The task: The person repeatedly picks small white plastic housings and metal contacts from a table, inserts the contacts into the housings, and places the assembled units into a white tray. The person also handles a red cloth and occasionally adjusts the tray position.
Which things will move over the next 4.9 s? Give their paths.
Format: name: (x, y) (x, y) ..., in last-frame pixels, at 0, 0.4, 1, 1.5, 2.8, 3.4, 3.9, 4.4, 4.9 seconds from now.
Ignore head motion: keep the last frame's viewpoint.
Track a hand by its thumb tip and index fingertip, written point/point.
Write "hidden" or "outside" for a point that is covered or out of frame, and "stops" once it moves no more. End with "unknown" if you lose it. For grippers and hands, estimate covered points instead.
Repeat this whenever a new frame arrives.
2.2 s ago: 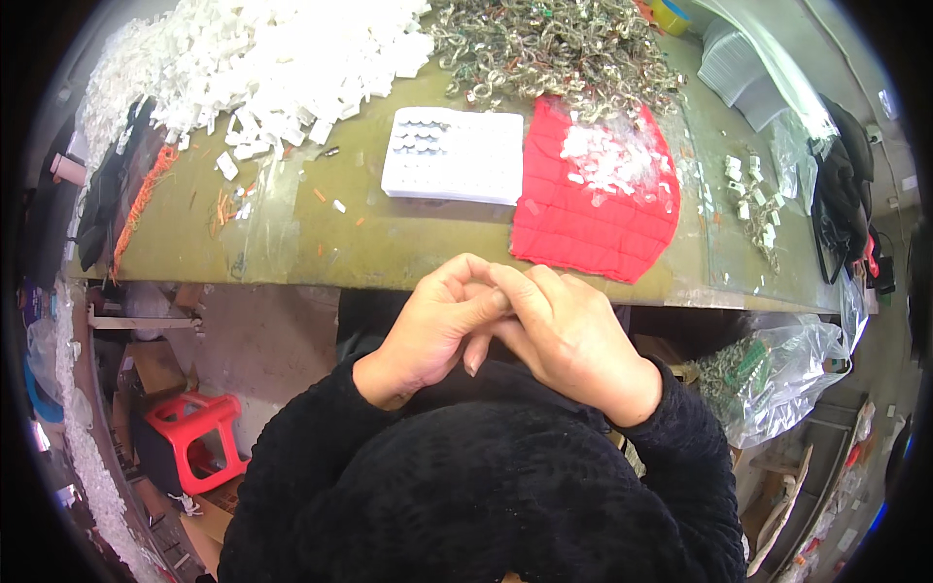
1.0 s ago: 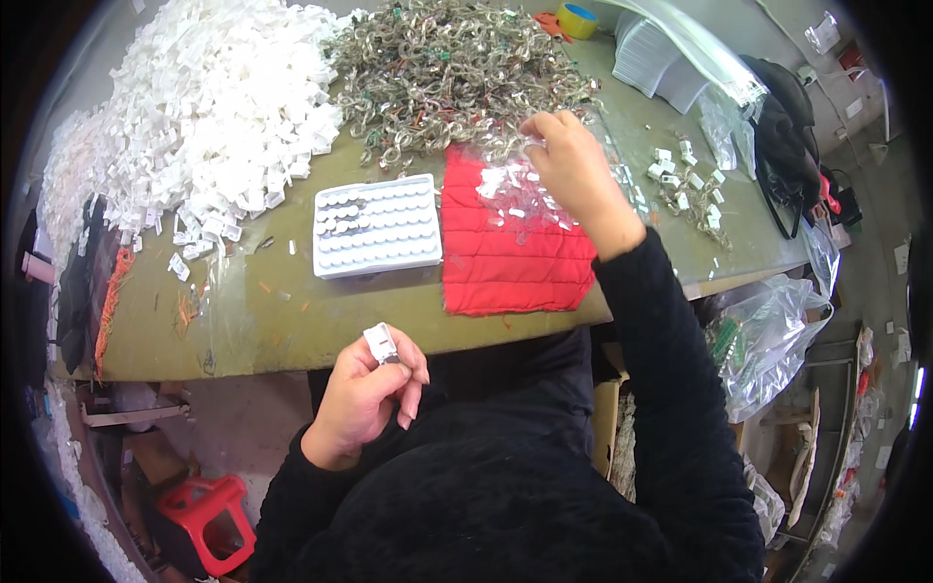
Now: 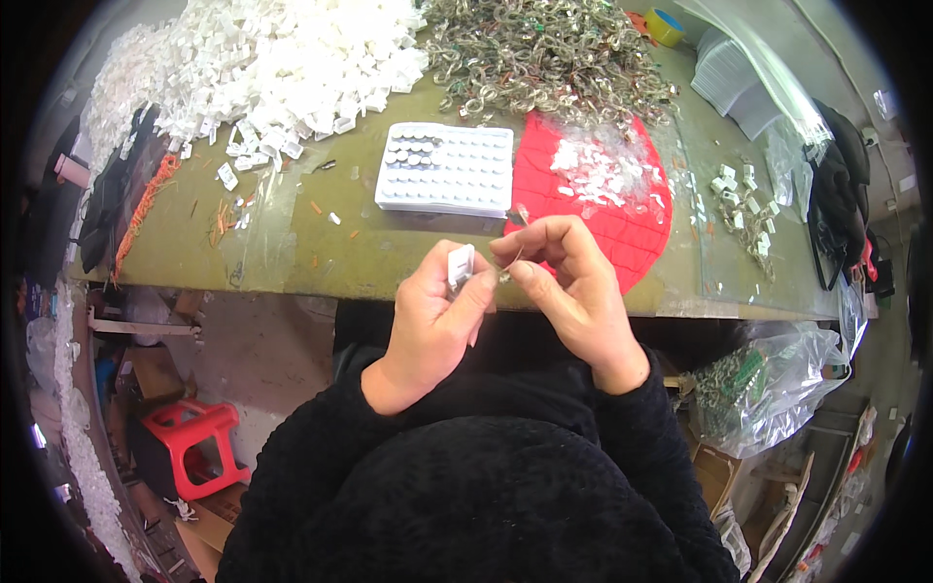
white hinged plastic battery housing: (461, 268) (478, 303) (460, 292) (444, 283) (429, 269) (446, 277) (441, 280) (440, 270) (453, 284)
small coiled wire bundle with contacts: (515, 240) (524, 288) (488, 305) (480, 303) (469, 292) (481, 292) (476, 292) (468, 320) (455, 310)
left hand: (489, 273)/(482, 278) (490, 304)/(486, 305) (472, 302)/(474, 292) (463, 288)/(480, 294) (446, 284)/(454, 258) (457, 286)/(472, 272) (457, 293)/(466, 274) (443, 283)/(469, 263) (451, 313)/(484, 280)
right hand: (518, 261)/(519, 239) (528, 273)/(527, 252) (495, 317)/(479, 292) (512, 317)/(491, 304) (472, 299)/(482, 293) (484, 300)/(486, 302) (485, 296)/(489, 296) (477, 303)/(486, 268) (456, 301)/(464, 262)

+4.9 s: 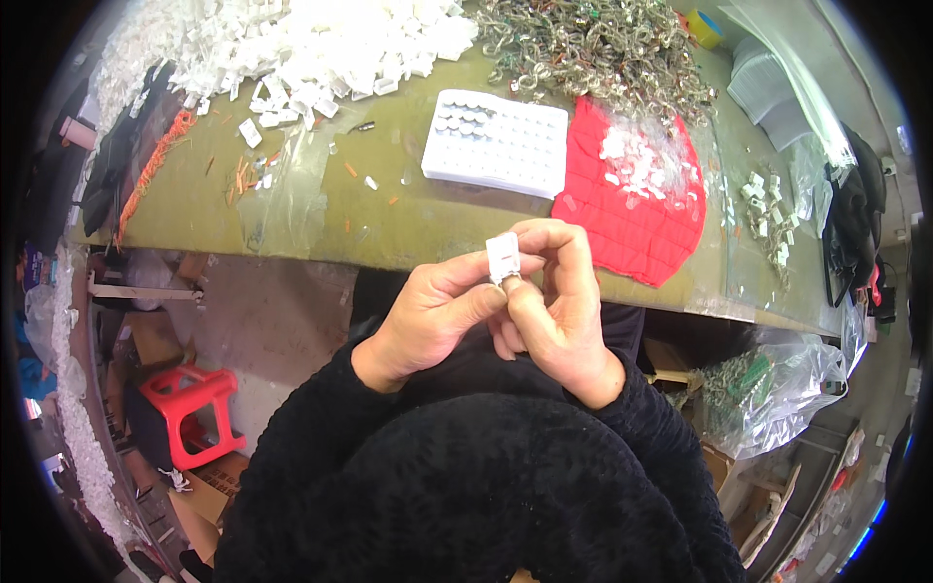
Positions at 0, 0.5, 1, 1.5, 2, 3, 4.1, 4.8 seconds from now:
white hinged plastic battery housing: (504, 262) (445, 223) (432, 213) (421, 194) (445, 208) (432, 218) (468, 253) (490, 284)
small coiled wire bundle with contacts: (501, 289) (488, 278) (488, 273) (458, 276) (466, 282) (451, 293) hidden hidden
silver button cell battery: hidden hidden hidden hidden (444, 219) (435, 230) hidden (487, 299)
left hand: (503, 292)/(533, 260) (434, 232)/(467, 214) (423, 221)/(453, 200) (407, 200)/(432, 186) (427, 215)/(450, 210) (413, 222)/(444, 213) (454, 272)/(463, 258) (467, 291)/(501, 281)
right hand: (507, 280)/(519, 240) (497, 134)/(500, 125) (470, 130)/(478, 128) (463, 137)/(473, 125) (469, 221)/(467, 204) (482, 147)/(487, 133) (466, 268)/(473, 234) (538, 243)/(520, 236)

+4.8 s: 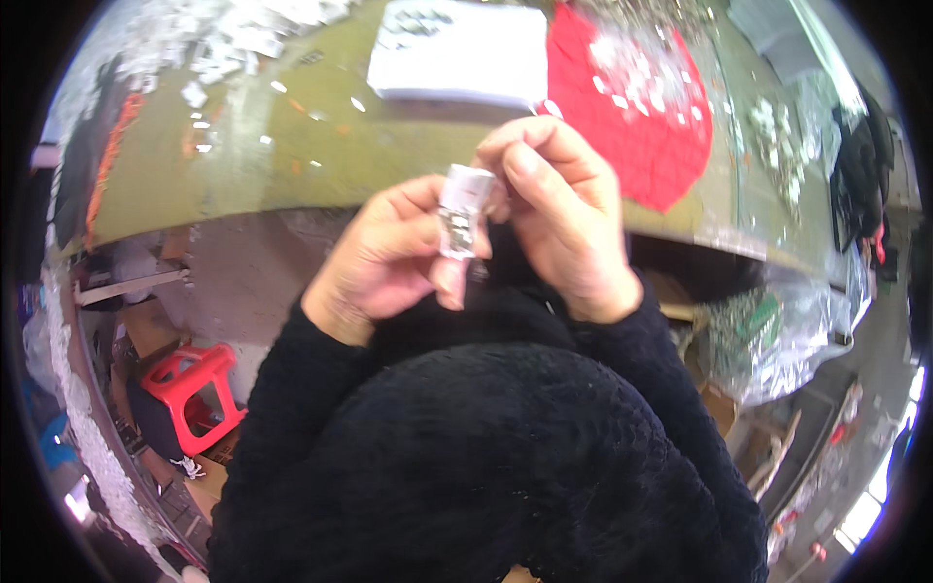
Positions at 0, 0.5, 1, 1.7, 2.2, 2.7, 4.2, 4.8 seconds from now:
white hinged plastic battery housing: (462, 211) (375, 214) (389, 227) (458, 219) (477, 188) (505, 183) (515, 195) (515, 192)
small coiled wire bundle with contacts: hidden (428, 271) (439, 295) (471, 294) (491, 264) (509, 266) (512, 292) hidden
silver button cell battery: (459, 229) (379, 242) (393, 253) (462, 242) (480, 216) hidden hidden hidden
left hand: (433, 221)/(477, 207) (351, 243)/(389, 212) (350, 252)/(411, 217) (433, 235)/(470, 202) (449, 197)/(487, 187) (480, 196)/(510, 185) (487, 198)/(508, 206) (491, 199)/(511, 201)
right hand: (516, 153)/(492, 147) (516, 272)/(518, 266) (490, 293)/(488, 289) (527, 302)/(520, 286) (588, 128)/(595, 117) (526, 239)/(516, 209) (537, 239)/(535, 223) (538, 235)/(547, 229)

